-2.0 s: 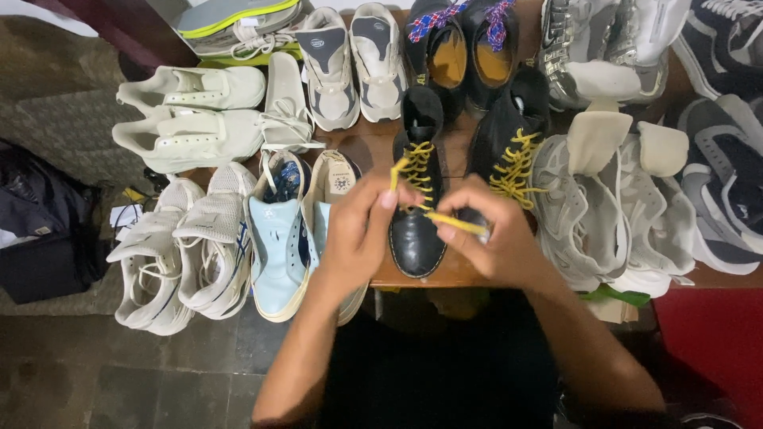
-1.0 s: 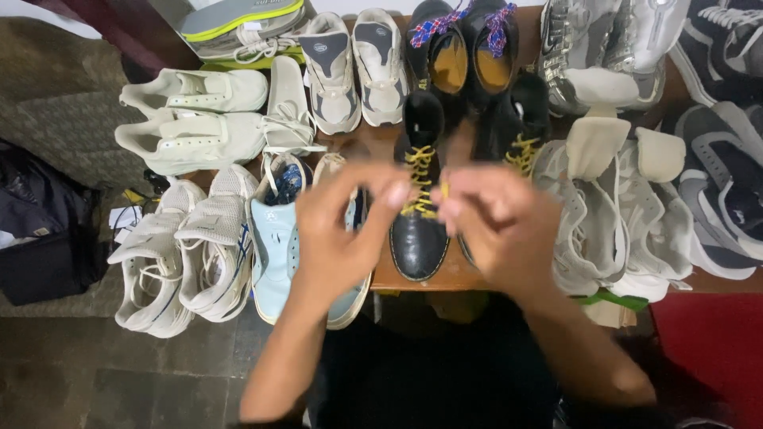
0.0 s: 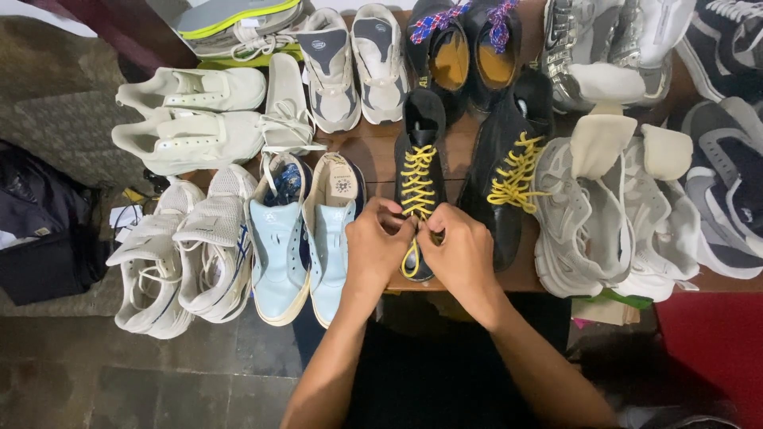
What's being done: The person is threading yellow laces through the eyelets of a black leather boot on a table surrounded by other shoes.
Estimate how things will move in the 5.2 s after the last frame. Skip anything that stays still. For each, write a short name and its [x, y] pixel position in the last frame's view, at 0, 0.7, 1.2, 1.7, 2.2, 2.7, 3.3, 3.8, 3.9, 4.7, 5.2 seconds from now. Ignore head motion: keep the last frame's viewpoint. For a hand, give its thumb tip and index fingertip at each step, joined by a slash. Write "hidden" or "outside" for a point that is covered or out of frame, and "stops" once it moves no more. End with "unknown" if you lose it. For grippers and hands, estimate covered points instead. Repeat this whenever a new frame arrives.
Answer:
yellow shoelace: [417, 191] [417, 188] [418, 187] [418, 183] [416, 184] [419, 184] [420, 181] [418, 182] [417, 181] [420, 172] [421, 179]
left hand: [413, 219]/[399, 216] [415, 210]/[398, 208] [414, 204]/[406, 198] [414, 201]/[406, 199] [413, 204]/[408, 204] [408, 206]/[407, 196] [406, 212]/[407, 203] [407, 207]/[405, 202] [406, 208]/[402, 200] [407, 197]/[407, 191] [407, 190]/[405, 190]
right hand: [424, 223]/[436, 233] [421, 227]/[423, 225] [419, 217]/[423, 212] [416, 221]/[416, 219] [415, 218]/[414, 215] [421, 214]/[421, 212] [421, 214]/[423, 212] [420, 213]/[422, 213] [419, 212]/[421, 213] [422, 201]/[419, 198] [423, 197]/[433, 201]

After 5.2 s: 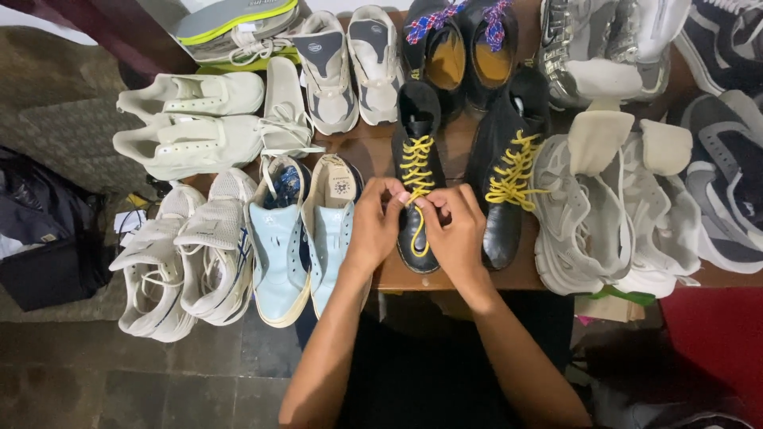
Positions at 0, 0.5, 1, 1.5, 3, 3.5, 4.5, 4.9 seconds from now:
yellow shoelace: [417, 179] [415, 176] [419, 176] [419, 175] [421, 159] [418, 159] [416, 166] [418, 168]
left hand: [404, 190]/[402, 190] [270, 50]/[281, 60] [356, 20]/[356, 36] [403, 185]/[406, 177] [407, 205]/[420, 191] [410, 196]/[416, 191] [407, 203]/[417, 194] [408, 193]/[405, 184]
right hand: [420, 197]/[430, 201] [413, 226]/[430, 200] [428, 234]/[432, 229] [429, 221]/[431, 218] [426, 215]/[434, 220] [427, 211]/[431, 213] [422, 203]/[429, 201] [423, 199]/[429, 194]

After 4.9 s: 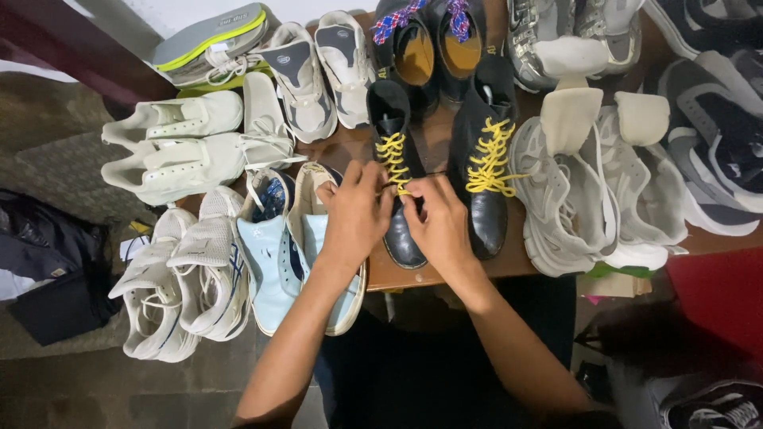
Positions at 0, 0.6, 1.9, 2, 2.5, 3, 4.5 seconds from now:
left hand: [389, 191]/[384, 184] [395, 191]/[395, 196] [412, 232]/[402, 206] [416, 234]/[401, 206] [410, 220]/[404, 198] [413, 223]/[415, 213] [370, 186]/[369, 173]

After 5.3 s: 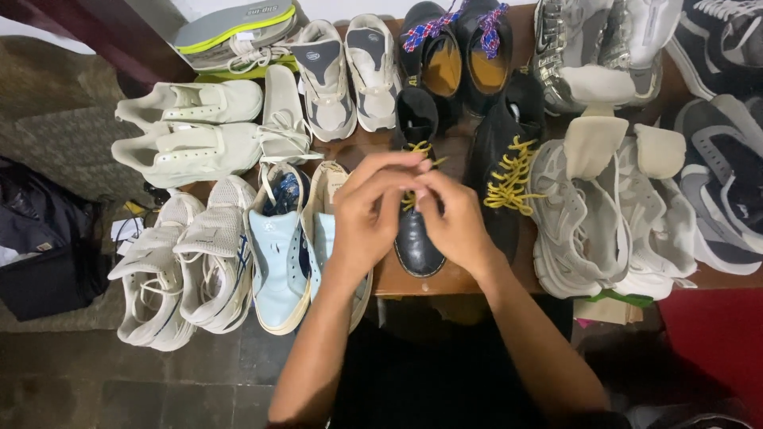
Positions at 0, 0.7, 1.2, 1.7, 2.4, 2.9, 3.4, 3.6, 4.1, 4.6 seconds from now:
left hand: [406, 176]/[426, 186] [415, 206]/[394, 171] [419, 195]/[419, 188] [381, 157]/[394, 174] [399, 193]/[405, 194] [420, 189]/[412, 191] [410, 192]/[416, 192] [419, 191]/[418, 193] [410, 198]/[419, 198] [417, 196]/[423, 187]
right hand: [422, 188]/[413, 189] [429, 167]/[415, 182] [438, 165]/[427, 183] [436, 162]/[421, 142] [513, 194]/[520, 181] [427, 194]/[434, 189] [434, 192]/[445, 185] [429, 192]/[438, 196] [430, 194]/[437, 197] [423, 192]/[437, 189]

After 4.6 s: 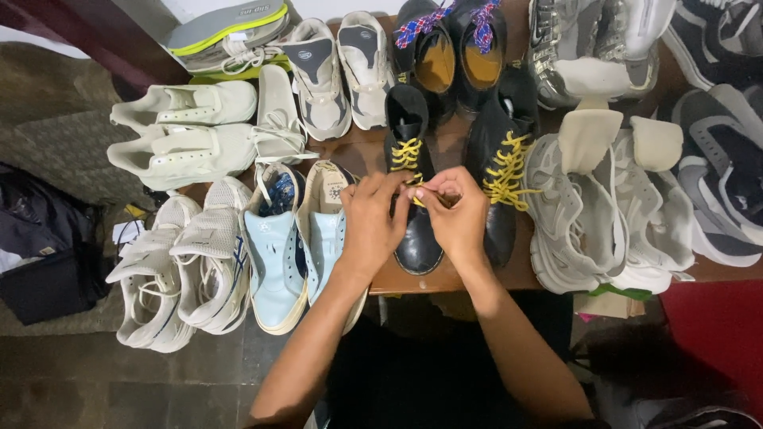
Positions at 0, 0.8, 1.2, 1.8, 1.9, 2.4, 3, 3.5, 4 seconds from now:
left hand: [410, 193]/[415, 185] [389, 112]/[401, 132] [350, 118]/[351, 124] [388, 189]/[389, 191] [386, 185]/[389, 193] [371, 162]/[387, 159] [398, 187]/[398, 185] [387, 189]/[394, 185] [390, 188]/[388, 195]
right hand: [416, 189]/[430, 186] [425, 183]/[427, 160] [428, 145]/[425, 157] [431, 159]/[419, 161] [434, 161]/[422, 163] [444, 181]/[432, 198] [481, 174]/[481, 183] [425, 206]/[432, 197] [545, 190]/[536, 181]

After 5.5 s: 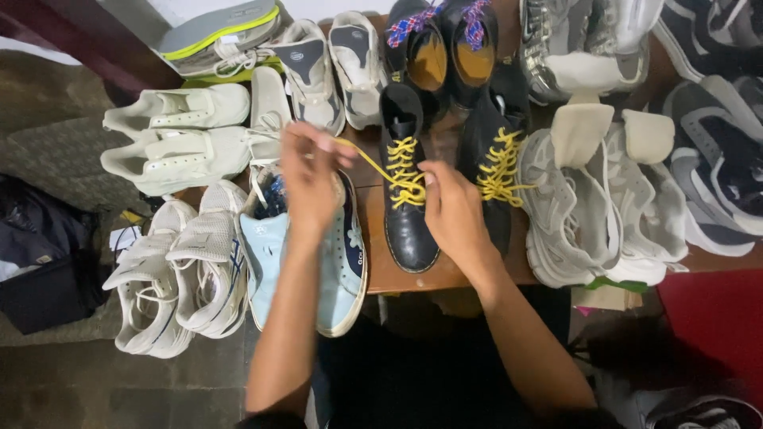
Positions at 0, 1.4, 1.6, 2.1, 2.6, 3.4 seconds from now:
yellow shoelace: [404, 176] [400, 180] [398, 161] [405, 174] [407, 173] [396, 183]
left hand: [324, 138]/[324, 141] [388, 165]/[387, 157] [402, 162]/[406, 158] [397, 187]/[399, 159] [397, 189]/[404, 179] [346, 202]/[333, 202]
right hand: [427, 178]/[417, 169] [418, 162]/[413, 156] [394, 183]/[391, 171] [403, 168]/[397, 162] [401, 182]/[385, 183] [436, 193]/[454, 209]

